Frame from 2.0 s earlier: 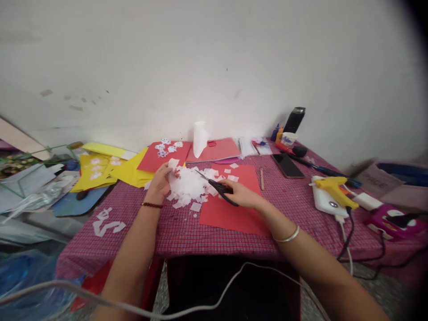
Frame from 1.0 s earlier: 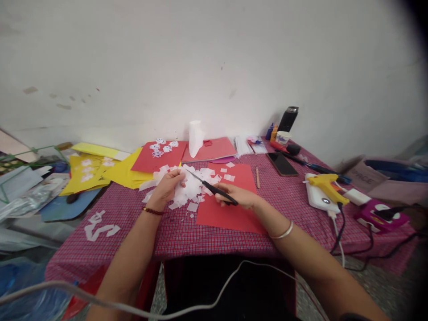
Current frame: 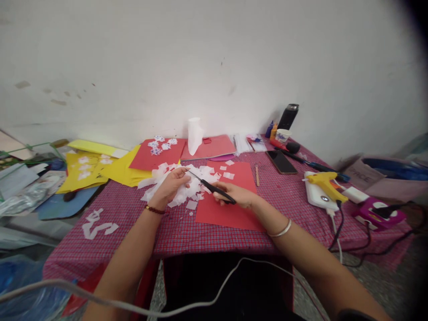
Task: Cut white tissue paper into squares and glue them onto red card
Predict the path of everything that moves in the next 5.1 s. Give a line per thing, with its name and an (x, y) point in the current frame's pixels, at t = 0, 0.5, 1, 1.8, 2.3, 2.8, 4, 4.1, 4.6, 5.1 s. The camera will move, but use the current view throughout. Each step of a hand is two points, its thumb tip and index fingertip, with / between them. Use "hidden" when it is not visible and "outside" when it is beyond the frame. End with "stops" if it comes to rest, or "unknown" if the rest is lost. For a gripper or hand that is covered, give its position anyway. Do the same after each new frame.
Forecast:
black-handled scissors: (210, 186) (210, 186) (213, 183) (209, 187) (210, 186) (213, 182) (208, 186) (208, 185) (209, 184) (213, 177)
small white tissue paper piece: (189, 174) (189, 176) (185, 175) (187, 175) (189, 177) (185, 176) (186, 174) (186, 174) (186, 172) (180, 174)
left hand: (192, 178)/(191, 170) (194, 178)/(192, 171) (187, 178)/(182, 179) (191, 178)/(186, 176) (194, 178)/(188, 178) (189, 177)/(184, 177) (189, 177)/(189, 172) (189, 178)/(189, 173) (187, 177)/(187, 170) (184, 173)/(179, 172)
right hand: (210, 195)/(207, 191) (210, 195)/(208, 192) (214, 188)/(215, 190) (213, 192)/(211, 194) (213, 189)/(212, 194) (214, 186)/(215, 190) (217, 189)/(211, 196) (220, 186)/(211, 194) (220, 183)/(209, 192) (222, 178)/(214, 187)

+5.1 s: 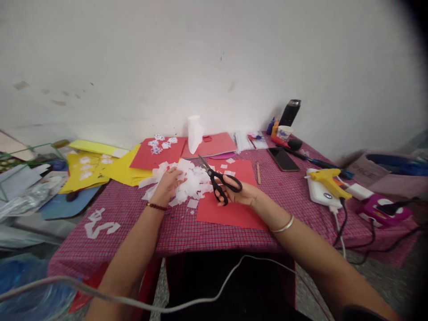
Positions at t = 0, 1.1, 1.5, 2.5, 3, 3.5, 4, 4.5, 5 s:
black-handled scissors: (214, 176) (209, 185) (209, 185) (209, 184) (208, 188) (209, 186) (208, 182) (214, 174) (212, 180)
small white tissue paper piece: (181, 173) (187, 177) (188, 177) (182, 173) (188, 178) (188, 178) (191, 169) hidden hidden
left hand: (185, 172)/(179, 171) (189, 176)/(185, 179) (189, 175)/(186, 178) (182, 171)/(178, 172) (190, 176)/(186, 179) (189, 176)/(186, 178) (193, 175)/(193, 161) (187, 178)/(189, 175) (166, 170)/(163, 171)
right hand: (223, 177)/(215, 186) (214, 188)/(213, 194) (214, 189)/(214, 195) (214, 183)/(214, 195) (211, 190)/(212, 197) (212, 189)/(214, 195) (221, 180)/(208, 193) (222, 178)/(214, 183) (216, 185)/(214, 189)

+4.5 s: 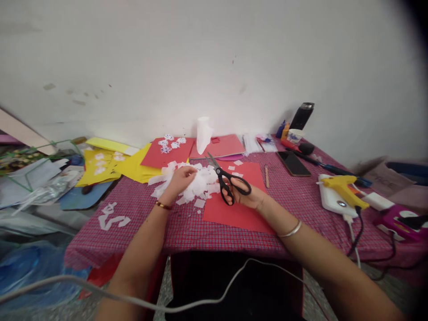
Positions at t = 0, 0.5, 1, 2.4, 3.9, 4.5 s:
black-handled scissors: (222, 175) (220, 181) (216, 187) stops
small white tissue paper piece: hidden (173, 166) (189, 167) (191, 169) (195, 171) (198, 173)
left hand: (195, 177)/(197, 175) (175, 169)/(172, 169) (193, 171)/(192, 163) (197, 175)/(197, 163) (195, 170)/(193, 172) (201, 172)/(199, 176)
right hand: (231, 179)/(221, 184) (224, 186)/(221, 190) (220, 194)/(212, 190) (215, 195)/(211, 190) (224, 186)/(220, 193) (222, 186)/(220, 192)

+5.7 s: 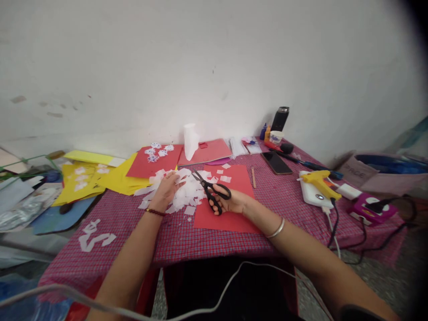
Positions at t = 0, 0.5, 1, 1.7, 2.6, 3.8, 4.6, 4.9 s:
left hand: (182, 176)/(176, 177) (190, 180)/(184, 181) (190, 181)/(184, 181) (192, 181)/(186, 182) (179, 178)/(178, 175) (182, 181)/(179, 183) (188, 184)/(182, 179) (188, 185)/(185, 177)
right hand: (212, 183)/(211, 198) (210, 187)/(209, 198) (208, 189)/(211, 196) (206, 192)/(209, 200) (213, 185)/(211, 192) (208, 198)/(205, 199) stops

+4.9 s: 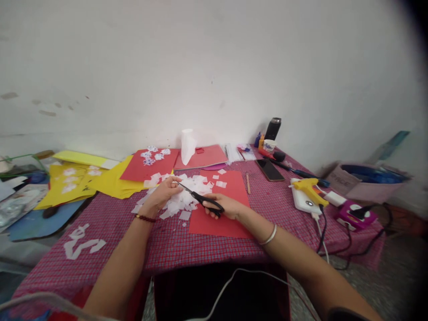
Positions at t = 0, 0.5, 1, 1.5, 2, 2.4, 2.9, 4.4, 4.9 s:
left hand: (185, 189)/(181, 182) (183, 190)/(178, 192) (179, 183)/(175, 185) (185, 188)/(181, 190) (178, 191)/(175, 191) (176, 183)/(172, 182) (183, 188)/(178, 186) (178, 185)/(175, 175) (183, 189)/(183, 179)
right hand: (201, 203)/(201, 204) (203, 198)/(206, 200) (205, 195)/(205, 204) (199, 205)/(199, 205) (204, 196)/(207, 199) (206, 193)/(204, 203) (205, 197)/(205, 203) (206, 190)/(203, 204) (203, 201)/(203, 205)

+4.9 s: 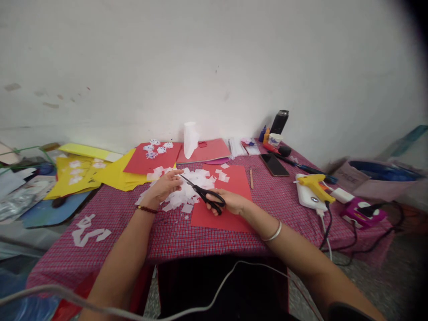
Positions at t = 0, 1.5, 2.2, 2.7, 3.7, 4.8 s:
small white tissue paper piece: hidden (153, 169) (175, 174) (173, 170) (180, 175) (184, 179)
left hand: (185, 182)/(185, 173) (156, 171)/(152, 174) (174, 171)/(173, 173) (176, 173)/(170, 165) (182, 182)/(181, 177) (188, 182)/(183, 183)

